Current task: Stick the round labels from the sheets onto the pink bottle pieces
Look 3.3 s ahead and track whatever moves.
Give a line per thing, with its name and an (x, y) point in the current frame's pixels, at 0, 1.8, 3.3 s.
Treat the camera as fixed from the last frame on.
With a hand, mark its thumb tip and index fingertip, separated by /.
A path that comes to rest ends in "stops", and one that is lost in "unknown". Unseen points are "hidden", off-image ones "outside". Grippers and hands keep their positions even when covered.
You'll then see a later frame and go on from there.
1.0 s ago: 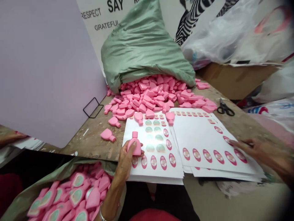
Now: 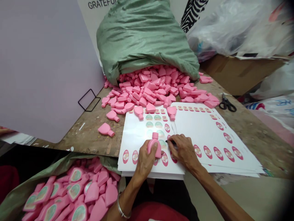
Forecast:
pink bottle piece: (154, 147) (151, 144) (102, 137)
black tweezers: (173, 142) (167, 145) (187, 116)
round green label: (163, 144) (152, 144) hidden
left hand: (158, 143)/(158, 145) (142, 136)/(152, 137) (110, 133)/(101, 125)
right hand: (169, 141)/(169, 142) (158, 143)/(157, 141) (179, 119)/(180, 116)

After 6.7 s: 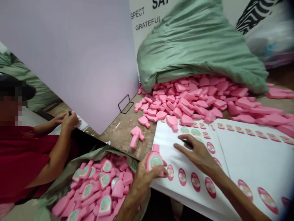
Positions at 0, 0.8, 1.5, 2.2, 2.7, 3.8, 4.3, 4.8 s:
pink bottle piece: (155, 161) (122, 131) (124, 131) stops
pink bottle piece: (137, 131) (166, 149) (186, 152) (182, 151) (181, 150) hidden hidden (181, 150)
black tweezers: (187, 142) (186, 146) (203, 148) (201, 151) (212, 152) (202, 158) stops
round green label: (155, 162) (121, 131) (124, 130) stops
round green label: hidden hidden hidden hidden (193, 145) (181, 151) stops
left hand: (163, 164)/(162, 159) (146, 139)/(142, 130) (192, 148)/(188, 149) (190, 146)/(185, 147) (185, 144)/(184, 146) unknown
right hand: (173, 145)/(175, 140) (182, 151)/(178, 147) (201, 148)/(201, 149) (199, 149)/(199, 152) (202, 148)/(206, 151) (190, 153)/(186, 149) stops

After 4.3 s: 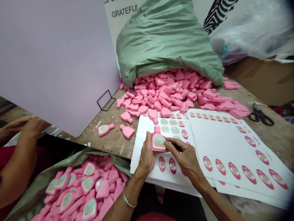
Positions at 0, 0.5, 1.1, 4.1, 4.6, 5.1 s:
pink bottle piece: hidden (158, 142) (158, 145) (163, 149) (160, 145) (162, 150)
black tweezers: (175, 145) (175, 145) (176, 139) (174, 145) (178, 148) (179, 144)
round green label: (159, 142) (159, 141) (158, 146) (163, 150) (162, 146) (165, 144)
right hand: (165, 143)/(163, 140) (165, 142)/(164, 138) (176, 139)/(172, 137) (167, 145)/(168, 149) (167, 147)/(167, 145) (169, 145)/(172, 144)

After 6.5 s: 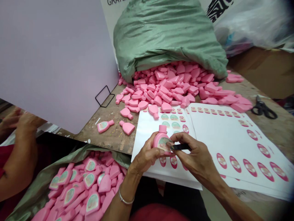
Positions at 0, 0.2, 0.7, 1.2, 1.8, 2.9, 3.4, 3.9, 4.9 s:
pink bottle piece: (162, 142) (163, 143) (163, 143) (163, 144) (163, 142) (170, 150) (171, 149) (171, 150) (174, 151)
black tweezers: (180, 147) (182, 145) (182, 145) (182, 146) (176, 150) (197, 143) (192, 149) (189, 152) (185, 147)
round green label: (164, 144) (164, 145) (165, 145) (164, 146) (164, 144) (170, 153) (171, 152) (171, 153) (174, 152)
left hand: (166, 148)/(166, 136) (156, 133)/(168, 140) (156, 133)/(169, 139) (156, 132)/(170, 139) (171, 149)/(169, 138) (184, 166)/(179, 147) (187, 165)/(179, 146) (185, 161)/(180, 146) (188, 169)/(184, 149)
right hand: (171, 145)/(172, 144) (168, 143)/(172, 143) (168, 144)/(172, 142) (168, 144)/(171, 144) (175, 144)/(173, 142) (186, 142)/(182, 138) (176, 148)/(178, 150) (178, 151)/(180, 155) (171, 154)/(174, 135)

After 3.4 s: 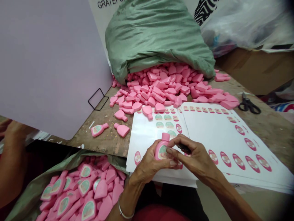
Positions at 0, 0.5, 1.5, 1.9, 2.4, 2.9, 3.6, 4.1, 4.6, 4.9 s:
pink bottle piece: (163, 150) (163, 150) (166, 151) (165, 154) (160, 153) (110, 133) (105, 137) stops
pink bottle piece: (147, 110) (147, 110) (147, 110) (147, 110) (147, 110) (147, 110) (151, 143) (165, 134) (162, 133) (160, 131)
black tweezers: (183, 148) (180, 151) (177, 147) (177, 141) (172, 141) (159, 119) (192, 128) (181, 130) (180, 133) (196, 129)
round green label: (164, 152) (163, 154) (167, 152) (166, 155) (160, 153) (130, 144) (104, 137) stops
round green label: (170, 125) (170, 125) (170, 125) (170, 125) (170, 125) (170, 125) (170, 125) (170, 125) (170, 125) (183, 125)
left hand: (179, 164)/(171, 146) (176, 161)/(172, 146) (179, 168)/(176, 149) (179, 171)/(176, 154) (163, 147)/(167, 145) (113, 130)/(110, 130) (159, 144)/(158, 145) (174, 131)/(171, 134) (168, 127)/(166, 126) (159, 125)/(164, 126)
right hand: (168, 148)/(170, 150) (170, 151)/(172, 155) (164, 154)/(167, 135) (166, 140)/(165, 140) (162, 138)/(159, 138) (154, 119)/(158, 117) (183, 125)/(180, 129) (180, 130)/(180, 132) (177, 133)/(180, 134) (185, 127)/(189, 130)

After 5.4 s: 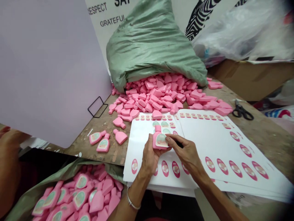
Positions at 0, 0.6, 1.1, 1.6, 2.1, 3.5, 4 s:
pink bottle piece: (160, 139) (160, 139) (159, 140) (131, 146) (112, 147) (108, 148) (108, 148)
pink bottle piece: (157, 115) (157, 115) (157, 115) (157, 115) (156, 117) (149, 135) (153, 138)
black tweezers: (177, 142) (176, 142) (181, 136) (168, 116) (168, 125) (173, 128) (168, 136)
round green label: (162, 140) (160, 139) (159, 139) (132, 145) hidden (108, 148) (108, 148)
round green label: (166, 131) (166, 131) (166, 131) (166, 131) (166, 131) (160, 128) (154, 138)
left hand: (151, 134)/(163, 135) (150, 134)/(162, 134) (165, 140)/(164, 135) (138, 146)/(134, 140) (136, 137)/(131, 128) (148, 128)/(151, 130) (144, 129)/(158, 132)
right hand: (167, 139)/(165, 136) (165, 138)/(165, 136) (168, 137)/(176, 126) (159, 118)/(165, 115) (162, 116)/(165, 123) (164, 126)/(168, 129) (158, 135)/(157, 135)

